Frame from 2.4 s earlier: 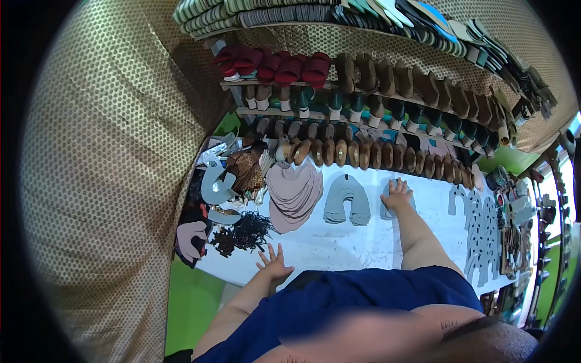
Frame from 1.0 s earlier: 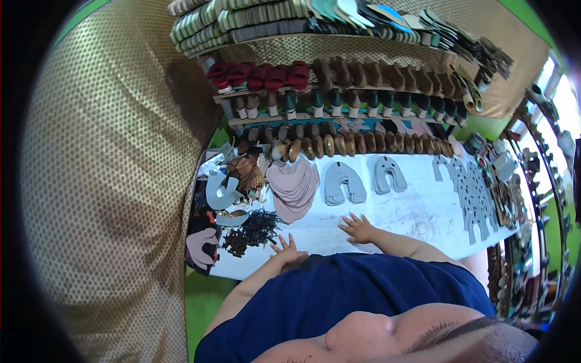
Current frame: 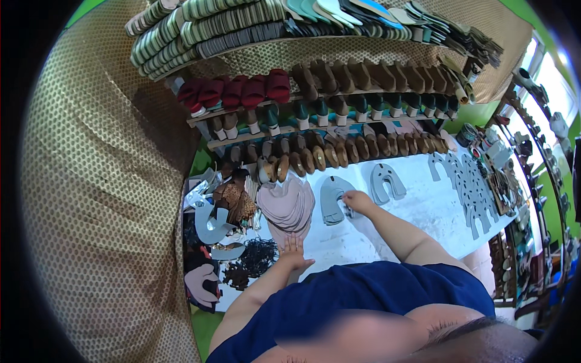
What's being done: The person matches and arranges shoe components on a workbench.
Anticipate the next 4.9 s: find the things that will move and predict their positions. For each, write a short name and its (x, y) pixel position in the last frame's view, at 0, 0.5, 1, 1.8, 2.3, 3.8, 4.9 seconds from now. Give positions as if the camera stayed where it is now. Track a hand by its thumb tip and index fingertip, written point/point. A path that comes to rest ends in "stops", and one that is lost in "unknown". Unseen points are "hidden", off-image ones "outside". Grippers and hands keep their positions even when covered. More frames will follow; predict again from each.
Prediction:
grey U-shaped shoe upper: (335, 188) (332, 189) (345, 204) (390, 241) (377, 255) (301, 261) (303, 262)
left hand: (314, 261)/(299, 237) (313, 263)/(299, 239) (311, 259)/(297, 235) (301, 276)/(281, 260) (270, 293)/(235, 285) (273, 300)/(242, 284) unknown
right hand: (342, 199)/(344, 198) (335, 183)/(335, 179) (356, 200)/(355, 196) (396, 227)/(393, 224) (382, 238)/(378, 237) (317, 273)/(318, 271) (330, 242)/(331, 238)

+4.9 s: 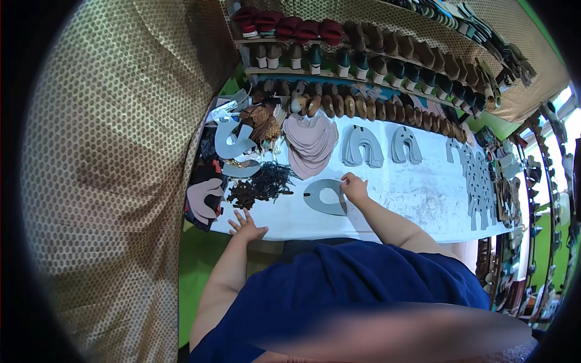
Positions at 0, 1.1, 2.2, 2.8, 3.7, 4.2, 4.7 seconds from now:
small black strip: hidden hidden (291, 192) (298, 191) (315, 186) stops
right hand: (342, 186)/(343, 182) (323, 210)/(315, 190) (296, 198)/(295, 194) (303, 193)/(301, 190) (319, 188)/(317, 181) (328, 197)/(321, 190) (325, 202)/(317, 193)

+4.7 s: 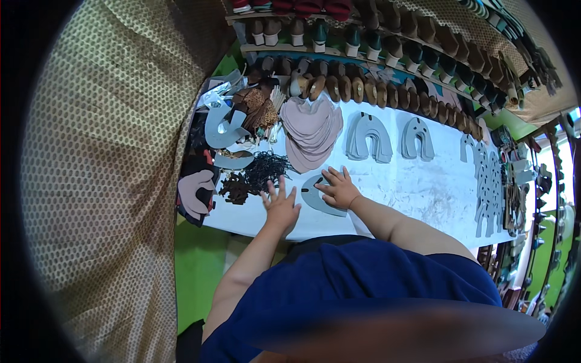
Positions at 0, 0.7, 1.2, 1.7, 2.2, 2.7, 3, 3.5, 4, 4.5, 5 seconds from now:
grey U-shaped shoe upper: (310, 191) (318, 193) (321, 192) (323, 189) (323, 189) (324, 189) (322, 188) stops
left hand: (298, 206)/(293, 188) (314, 189)/(310, 189) (317, 188)/(315, 189) (314, 190)/(314, 189) (313, 189)/(313, 189) (313, 187)/(312, 188) (312, 188)/(312, 189) (308, 191)/(309, 193) (308, 192)/(307, 193) (301, 190)/(300, 184) (320, 204)/(318, 183)
right hand: (325, 197)/(317, 186) (324, 199)/(317, 188) (327, 199)/(321, 188) (329, 193)/(323, 180) (329, 190)/(323, 183) (328, 190)/(323, 182) (328, 190)/(323, 182) (329, 190)/(323, 181) (329, 186)/(325, 172) stops

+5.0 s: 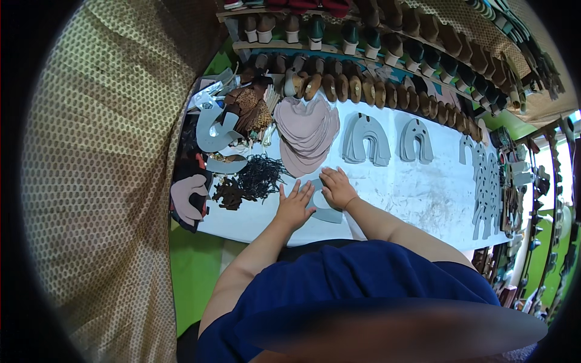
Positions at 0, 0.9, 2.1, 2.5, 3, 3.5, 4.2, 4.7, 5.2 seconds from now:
small black strip: hidden hidden (252, 206) (295, 216) (314, 198) (313, 198) stops
left hand: (315, 208)/(313, 186) (226, 212)/(222, 203) (259, 205)/(261, 204) (291, 219)/(293, 217) (291, 238)/(293, 208) unknown
right hand: (324, 189)/(322, 175) (326, 190)/(326, 173) (313, 192)/(314, 182) (296, 220)/(297, 216) (314, 203)/(315, 201) (313, 202)/(315, 200) (315, 219)/(313, 201) stops

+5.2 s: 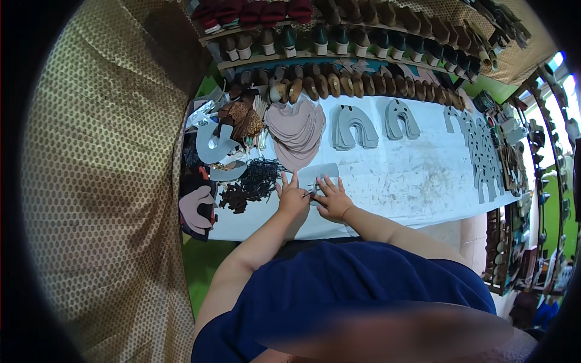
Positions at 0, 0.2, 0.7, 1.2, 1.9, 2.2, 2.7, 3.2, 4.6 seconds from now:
left hand: (309, 199)/(308, 196) (307, 204)/(309, 199) (308, 201)/(307, 200) (308, 196)/(307, 193) (303, 195)/(304, 195) (302, 192)/(302, 192) (301, 188)/(301, 186) (303, 191)/(292, 176) (300, 186)/(292, 183)
right hand: (319, 209)/(313, 195) (321, 211)/(317, 194) (320, 202)/(324, 176) (321, 201)/(324, 177) unknown

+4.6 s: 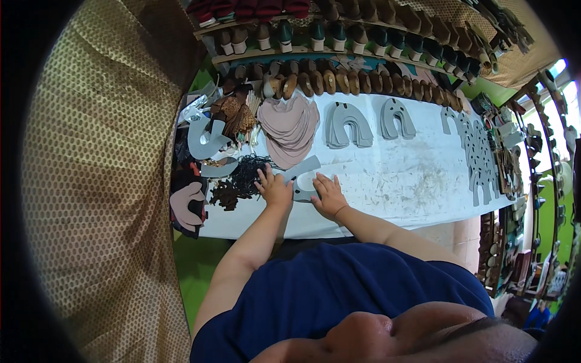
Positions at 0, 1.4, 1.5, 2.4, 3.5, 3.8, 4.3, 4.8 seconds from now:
grey U-shaped shoe upper: (294, 182) (294, 185) (293, 186) (291, 186) (294, 184) (292, 195) stops
small black strip: (298, 191) (298, 192) (297, 193) (298, 193) hidden hidden (297, 208) (297, 209)
left hand: (291, 184)/(284, 181) (287, 189)/(285, 187) (286, 191)/(285, 188) (301, 200)/(295, 180) (300, 201)/(303, 188) (303, 221)/(301, 200) (299, 219)/(295, 196) (296, 220)/(292, 196)
right hand: (313, 198)/(315, 180) (311, 168)/(309, 155) (311, 169)/(308, 156) (317, 168)/(319, 163) (322, 202)/(319, 199) (319, 205)/(316, 198) (312, 181)/(312, 174) (312, 191)/(307, 174)

